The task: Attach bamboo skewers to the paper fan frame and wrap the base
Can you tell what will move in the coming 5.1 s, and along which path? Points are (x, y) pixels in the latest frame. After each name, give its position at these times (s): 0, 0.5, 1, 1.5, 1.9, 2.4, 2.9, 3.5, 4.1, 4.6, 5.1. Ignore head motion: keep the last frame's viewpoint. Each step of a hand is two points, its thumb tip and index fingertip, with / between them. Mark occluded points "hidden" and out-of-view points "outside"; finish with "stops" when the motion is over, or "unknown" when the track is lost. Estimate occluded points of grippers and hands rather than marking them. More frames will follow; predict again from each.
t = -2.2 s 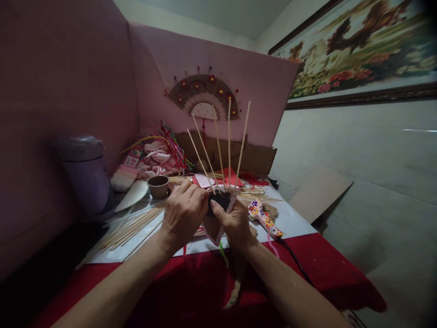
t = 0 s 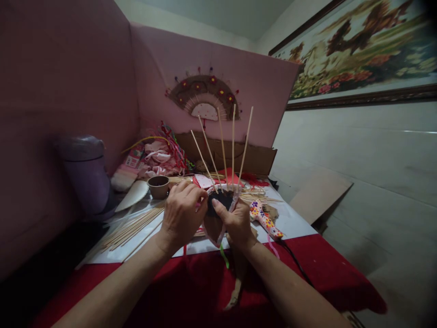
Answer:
cardboard fan frame with pink trim and bamboo skewers: (217, 211) (225, 205) (219, 213) (218, 212) (217, 212) (217, 213) stops
left hand: (206, 197)/(207, 200) (207, 198)/(209, 202) (205, 199)/(208, 200) (205, 198)/(206, 200) (206, 201)/(208, 205) (206, 194)/(205, 199) (207, 196)/(207, 199) (203, 198)/(205, 200) (206, 204)/(210, 208) (204, 192)/(205, 196) (209, 198)/(208, 200)
right hand: (214, 201)/(213, 197) (225, 191)/(229, 201) (218, 197)/(220, 205) (214, 201)/(213, 199) (216, 199)/(216, 202) (216, 198)/(218, 207) (213, 202)/(212, 197) (212, 204)/(210, 197) (215, 198)/(216, 205) (214, 199)/(215, 206) (211, 203)/(209, 206)

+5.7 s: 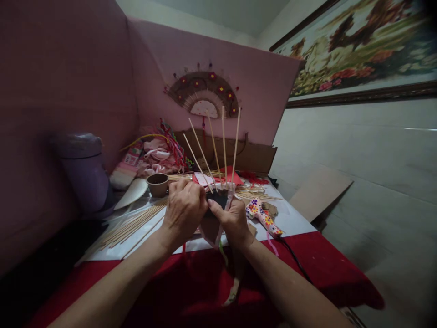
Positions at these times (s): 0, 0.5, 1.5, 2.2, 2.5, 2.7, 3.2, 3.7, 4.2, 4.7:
left hand: (203, 194)/(203, 197) (200, 191)/(201, 196) (207, 195)/(207, 198) (208, 195)/(210, 197) (202, 195)/(206, 195) (205, 196)/(207, 197) (200, 197)/(202, 199) (198, 190)/(201, 191) (195, 184)/(196, 195) (191, 192)/(192, 198)
right hand: (209, 201)/(208, 203) (212, 198)/(216, 207) (210, 201)/(209, 203) (210, 201)/(211, 208) (211, 199)/(212, 204) (210, 200)/(211, 205) (208, 204)/(206, 203) (211, 200)/(212, 204) (212, 198)/(209, 199) (215, 194)/(213, 198)

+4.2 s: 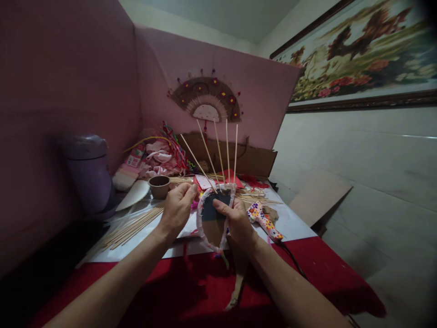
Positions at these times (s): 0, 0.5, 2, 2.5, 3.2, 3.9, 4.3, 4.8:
cardboard fan frame with pink trim and bamboo skewers: (214, 216) (216, 215) (213, 225) stops
left hand: (198, 187)/(198, 198) (193, 194)/(195, 200) (209, 193)/(205, 195) (208, 188)/(209, 193) (207, 190)/(206, 198) (206, 188)/(201, 197) (208, 190)/(204, 198) (211, 191)/(211, 202)

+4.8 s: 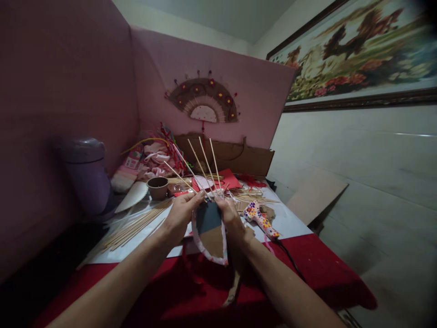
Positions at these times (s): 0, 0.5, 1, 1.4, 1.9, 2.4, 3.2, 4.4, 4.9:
cardboard fan frame with pink trim and bamboo skewers: (210, 225) (201, 220) (200, 221) (201, 222) (203, 230) (202, 238) (201, 244) hidden (204, 239)
floral-patterned hot glue gun: (257, 216) (257, 216) (258, 211) (268, 201) (266, 201) (228, 230) (222, 237) (224, 236) (257, 199)
left hand: (209, 192)/(208, 202) (201, 192)/(203, 196) (203, 191)/(202, 196) (203, 193)/(204, 197) (206, 193)/(204, 205) (207, 195)/(203, 209) (211, 196)/(208, 213) unknown
right hand: (216, 195)/(213, 209) (264, 189)/(268, 197) (259, 216)/(262, 212) (269, 203)/(266, 208) (261, 213)/(262, 228) (243, 240)/(232, 230) (243, 232)/(238, 238) (240, 234)/(236, 239) (262, 211)/(261, 201)

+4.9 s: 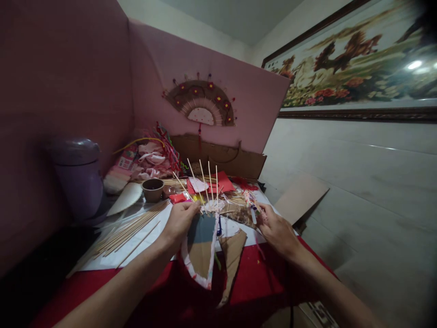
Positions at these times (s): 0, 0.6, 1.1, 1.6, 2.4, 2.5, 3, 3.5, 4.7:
cardboard fan frame with pink trim and bamboo skewers: (201, 244) (202, 240) (197, 228) (201, 231) stops
floral-patterned hot glue gun: (251, 204) (253, 220) stops
left hand: (205, 202)/(200, 217) (204, 199)/(201, 213) (194, 191)/(195, 201) (201, 199)/(197, 205) stops
right hand: (256, 216)/(254, 206) (240, 208)/(233, 209) (202, 210)/(199, 209) (207, 212)/(205, 213) (207, 213)/(206, 215) (207, 213)/(206, 215) (207, 213)/(206, 214) (208, 213)/(206, 214) (207, 212)/(204, 210)

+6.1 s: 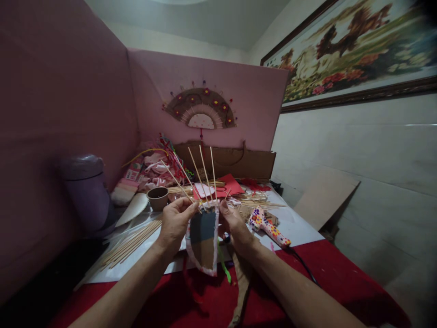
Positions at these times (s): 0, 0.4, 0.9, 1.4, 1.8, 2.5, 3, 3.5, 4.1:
right hand: (222, 201)/(215, 219) (227, 199)/(217, 216) (220, 202)/(214, 222) (212, 208)/(217, 225) (208, 214)/(212, 224) stops

